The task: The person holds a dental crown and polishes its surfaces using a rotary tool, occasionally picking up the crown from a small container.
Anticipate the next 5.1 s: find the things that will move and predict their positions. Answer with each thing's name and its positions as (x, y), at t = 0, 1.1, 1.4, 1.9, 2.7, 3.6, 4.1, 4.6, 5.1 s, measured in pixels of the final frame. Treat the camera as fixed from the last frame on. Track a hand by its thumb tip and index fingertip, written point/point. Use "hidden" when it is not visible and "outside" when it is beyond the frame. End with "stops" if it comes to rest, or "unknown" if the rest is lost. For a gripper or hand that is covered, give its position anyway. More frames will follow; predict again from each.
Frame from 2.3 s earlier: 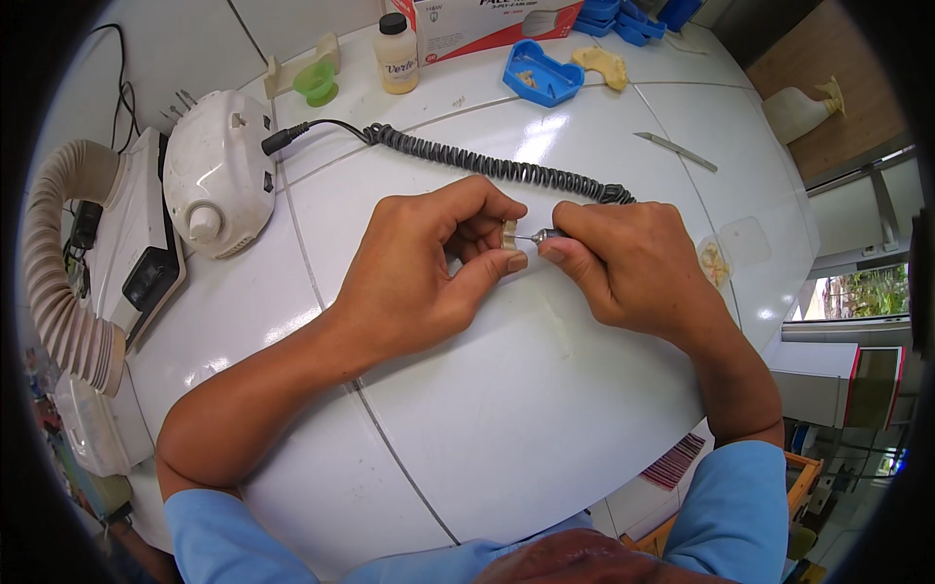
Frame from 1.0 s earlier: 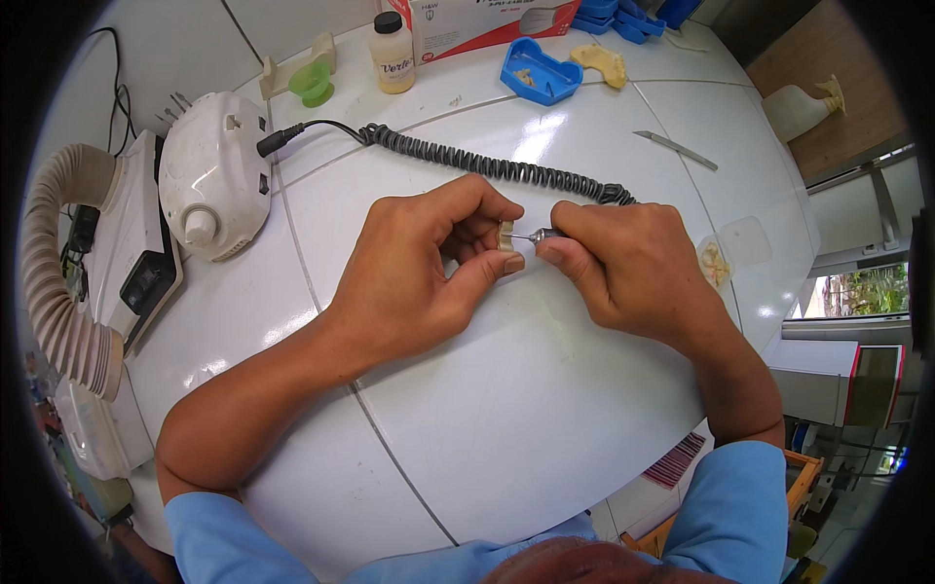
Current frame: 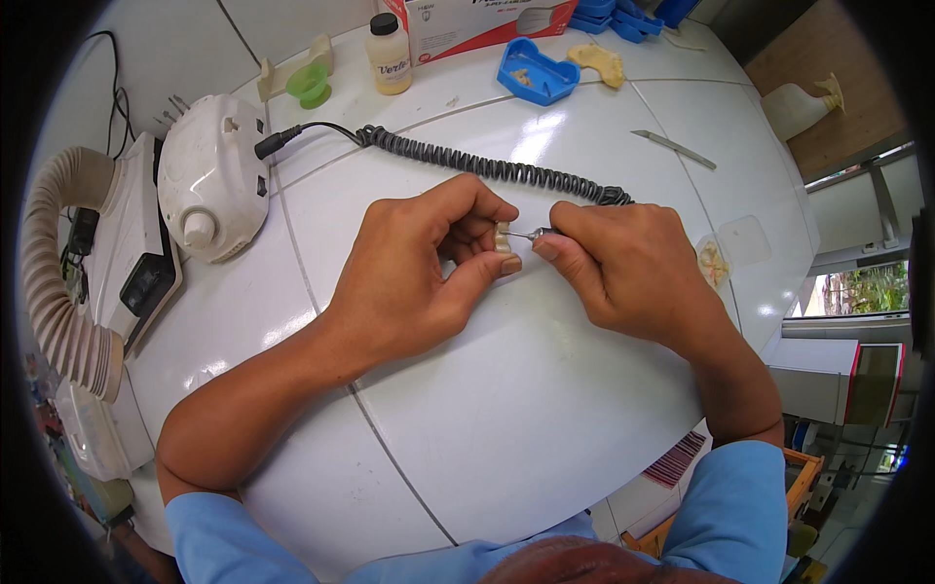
ivory dental crown bridge: (503, 237) (489, 212) (494, 213) (501, 237) (506, 248) (508, 244) (489, 239) stops
rotary handpiece with coiled cord: (546, 234) (556, 225) (556, 228) (560, 251) (554, 254) (551, 251) (537, 247) stops
left hand: (506, 261)/(501, 225) (493, 235)/(493, 192) (493, 237)/(498, 192) (494, 262)/(507, 206) (501, 272)/(517, 221) (501, 266)/(517, 224) (482, 260)/(499, 223) (493, 261)/(502, 220) (493, 259)/(502, 218)
right hand: (538, 245)/(573, 250) (553, 229)/(582, 248) (550, 236)/(583, 249) (542, 263)/(587, 262) (537, 272)/(572, 261) (536, 271)/(572, 262) (529, 262)/(565, 260) (530, 262)/(563, 259) (531, 252)/(566, 253)

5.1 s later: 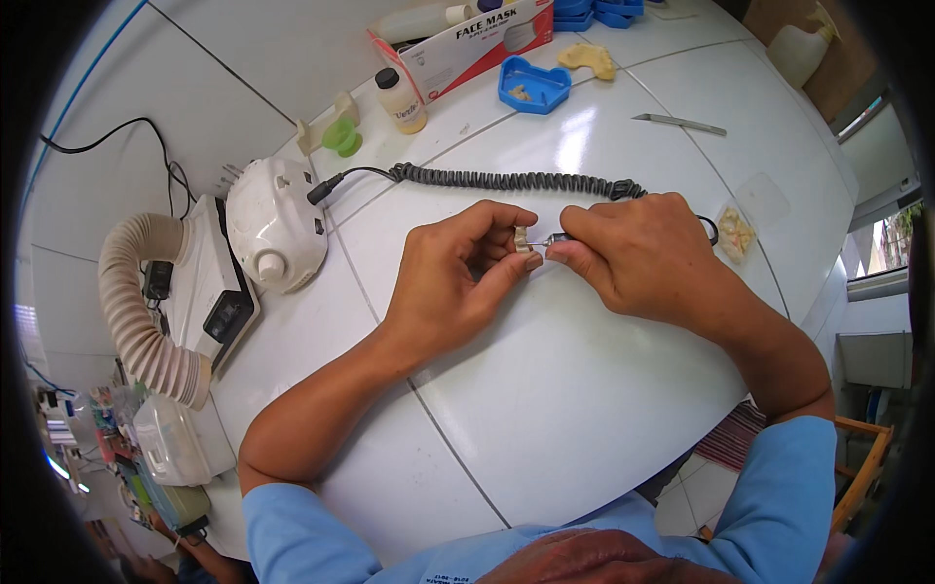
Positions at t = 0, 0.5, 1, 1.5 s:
ivory dental crown bridge: (522, 239) (523, 244) (510, 210) hidden
rotary handpiece with coiled cord: (561, 239) (559, 244) (562, 218) (543, 194)
left hand: (523, 260)/(526, 223) (523, 264)/(527, 227) (520, 231)/(524, 201) (493, 206)/(493, 187)
right hand: (552, 249)/(590, 245) (552, 253)/(588, 248) (559, 231)/(583, 228) (545, 203)/(561, 204)

